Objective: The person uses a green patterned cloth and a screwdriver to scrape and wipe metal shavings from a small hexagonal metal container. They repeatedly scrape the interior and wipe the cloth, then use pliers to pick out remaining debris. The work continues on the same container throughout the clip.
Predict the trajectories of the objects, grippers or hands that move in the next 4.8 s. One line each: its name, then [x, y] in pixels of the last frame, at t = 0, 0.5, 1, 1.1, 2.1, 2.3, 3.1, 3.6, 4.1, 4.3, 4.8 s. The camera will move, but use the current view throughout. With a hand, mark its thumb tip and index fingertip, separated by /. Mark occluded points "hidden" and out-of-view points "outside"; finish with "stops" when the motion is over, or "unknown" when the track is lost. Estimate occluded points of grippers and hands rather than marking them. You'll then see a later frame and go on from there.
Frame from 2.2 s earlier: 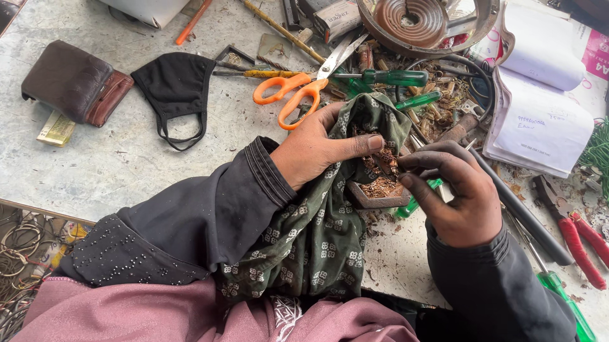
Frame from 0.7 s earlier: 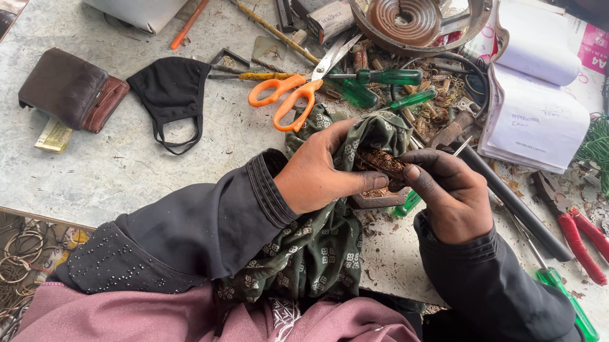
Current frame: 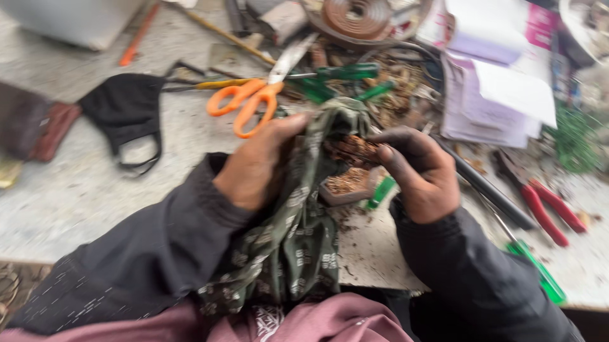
green patterned cloth: [290, 209] [292, 200] [283, 215] [285, 215] [280, 206] [277, 202] [276, 191] [278, 191] [268, 201] [262, 203] [261, 208]
copper-wound motor part: [354, 150] [333, 127] [326, 134] [326, 136] [292, 103] [295, 98] [287, 98] [290, 104] [292, 119] hidden hidden
steel long-nose pliers: hidden [401, 150] [409, 172] [411, 169] [384, 129] [344, 127] [347, 132] [354, 134] [327, 140] [323, 140] [333, 139]
left hand: [303, 128]/[332, 116] [300, 125]/[312, 116] [290, 118]/[305, 98] [294, 118]/[312, 106] [249, 81]/[272, 87] [253, 79]/[274, 85] [243, 77]/[270, 88] [247, 77]/[272, 70] [249, 86]/[273, 72] [245, 91]/[268, 77] [251, 97]/[260, 92]
right hand: [384, 154]/[379, 141] [378, 164]/[395, 109] [425, 183]/[419, 159] [433, 180]/[427, 159] [433, 156]/[412, 122] [383, 147]/[360, 118] [375, 138]/[364, 122] [379, 140]/[368, 124] [315, 181]/[330, 103] [314, 174]/[328, 101] [339, 154]/[339, 101]

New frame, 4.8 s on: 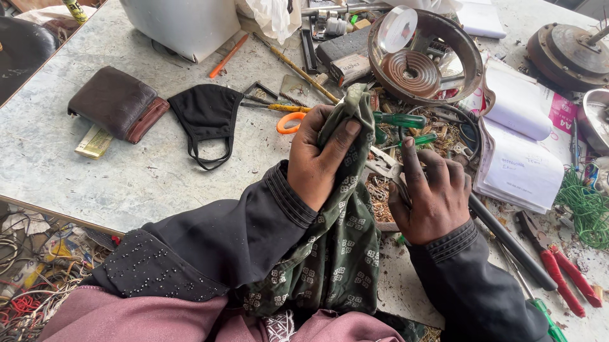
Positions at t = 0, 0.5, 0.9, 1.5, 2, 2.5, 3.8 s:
green patterned cloth: [333, 217] [333, 216] [334, 215] [323, 208] [325, 214] [329, 210] [331, 217]
copper-wound motor part: hidden hidden [354, 163] [338, 141] [351, 154] [341, 147] [353, 160]
steel long-nose pliers: [395, 172] [381, 189] [384, 191] [369, 191] [374, 190] [371, 188] [380, 203]
left hand: [351, 124]/[352, 122] [334, 113]/[349, 125] [329, 109]/[351, 125] [303, 94]/[335, 114] [323, 105]/[348, 117] [308, 102]/[338, 122] [326, 114]/[346, 137]
right hand: [395, 186]/[410, 142] [388, 213]/[386, 179] [389, 219]/[379, 195] [368, 234]/[378, 174] [364, 227]/[393, 176] [389, 197]/[392, 182] [375, 216]/[392, 190]

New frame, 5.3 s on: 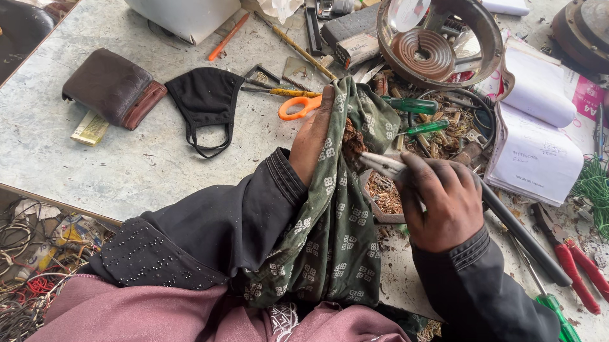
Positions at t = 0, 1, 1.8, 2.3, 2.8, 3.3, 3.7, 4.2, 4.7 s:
copper-wound motor part: [353, 141] [336, 120] [356, 142] [361, 155] [367, 155] [360, 139] [353, 146] [352, 153] [348, 142]
steel long-nose pliers: [398, 170] [476, 147] [375, 187] [377, 191] [387, 184] [393, 165] [380, 163] [378, 169] [382, 162]
left hand: [323, 86]/[358, 110] [300, 77]/[325, 106] [322, 89]/[348, 116] [336, 95]/[364, 107] [342, 99]/[368, 111] [323, 96]/[354, 106] [314, 92]/[346, 108] [313, 86]/[347, 113] [310, 76]/[353, 100]
right hand: [401, 184]/[408, 157] [447, 179]/[462, 152] [381, 222]/[382, 170] [363, 230]/[385, 168] [384, 212]/[394, 162] [403, 185]/[402, 151] [388, 175]/[386, 145] [380, 189]/[375, 180] [377, 199]/[388, 154]

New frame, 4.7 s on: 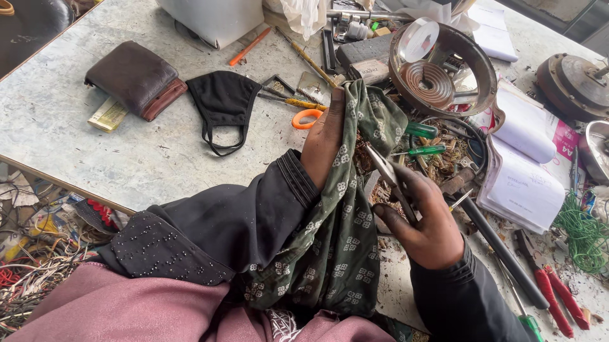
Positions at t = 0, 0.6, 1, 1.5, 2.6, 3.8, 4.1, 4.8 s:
copper-wound motor part: [363, 154] [361, 151] [368, 157] [370, 160] [357, 162] [349, 160] [354, 146] [361, 153]
steel long-nose pliers: [390, 177] [391, 187] [383, 197] [384, 194] [376, 201] [376, 181] [386, 172] [379, 179]
left hand: [335, 88]/[371, 115] [330, 90]/[364, 116] [339, 95]/[375, 114] [341, 95]/[372, 127] [330, 99]/[371, 113] [307, 95]/[352, 105] [312, 91]/[357, 93] [334, 93]/[357, 116]
right hand: [383, 211]/[396, 170] [404, 222]/[390, 172] [389, 218]/[387, 172] [396, 202]/[388, 174] [372, 222]/[386, 180] [385, 213]/[391, 171] [394, 200]/[399, 162] [386, 204]/[386, 165]

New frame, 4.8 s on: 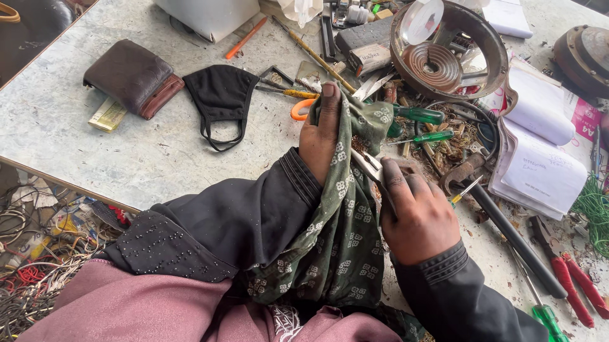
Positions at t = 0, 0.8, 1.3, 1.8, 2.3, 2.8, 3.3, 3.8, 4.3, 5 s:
green patterned cloth: [341, 209] [335, 200] [335, 208] [339, 218] [340, 207] [331, 196] [328, 194] [329, 192] [333, 197] [335, 196]
copper-wound motor part: [360, 147] [353, 148] [353, 158] [353, 169] [352, 180] [351, 156] [350, 145] [349, 140] [352, 146] [353, 145]
steel long-nose pliers: [380, 174] [380, 172] [376, 172] [379, 197] [381, 197] [383, 193] [375, 189] [377, 192] [366, 188] [374, 190]
left hand: [329, 87]/[355, 108] [318, 78]/[354, 115] [325, 79]/[345, 113] [374, 102]/[376, 136] [378, 80]/[389, 124] [336, 106]/[333, 62] [337, 104]/[358, 78] [333, 118]/[318, 68] [306, 78]/[350, 85] [309, 82]/[347, 99]
right hand: [388, 198]/[387, 159] [378, 194]/[388, 155] [390, 187]/[384, 141] [385, 217]/[380, 185] [387, 220]/[374, 192] [377, 223]/[376, 190] [399, 225]/[384, 182] [373, 233]/[376, 182] [359, 238]/[380, 171] [368, 225]/[377, 174]

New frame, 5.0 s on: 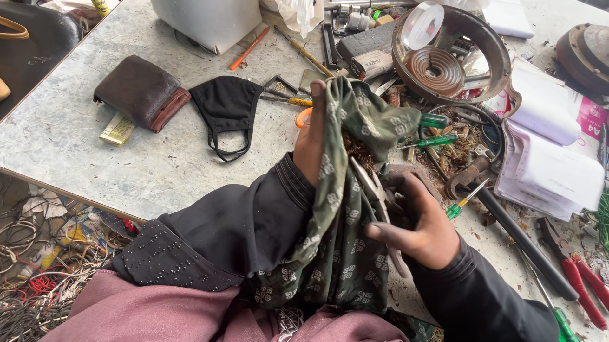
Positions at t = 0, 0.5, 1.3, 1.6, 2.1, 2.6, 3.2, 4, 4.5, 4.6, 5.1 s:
green patterned cloth: [341, 201] [347, 205] [354, 206] [357, 209] [351, 205] [337, 207] [342, 198] [343, 200] [340, 200] [339, 200] [335, 209]
copper-wound motor part: [358, 151] [361, 152] [366, 149] [369, 160] [372, 155] [356, 162] [360, 152] stops
steel long-nose pliers: [380, 195] [383, 186] [394, 173] [382, 182] [382, 182] [378, 196] [387, 191] [386, 188] [384, 183] [383, 183] [374, 183]
left hand: [313, 89]/[350, 105] [310, 91]/[359, 99] [324, 101]/[361, 102] [315, 87]/[367, 105] [347, 86]/[364, 118] [339, 84]/[372, 105] [325, 81]/[359, 102] [325, 77]/[355, 103] [328, 77]/[357, 103] [326, 78]/[356, 102] [312, 85]/[352, 102]
right hand: [375, 231]/[383, 178] [386, 209]/[385, 182] [396, 188]/[409, 160] [386, 199]/[393, 170] [384, 196]/[393, 171] [389, 213]/[373, 205] [385, 220]/[388, 179] [388, 211]/[391, 202] [393, 210]/[388, 192] [389, 211]/[387, 193] [375, 207]/[378, 186]

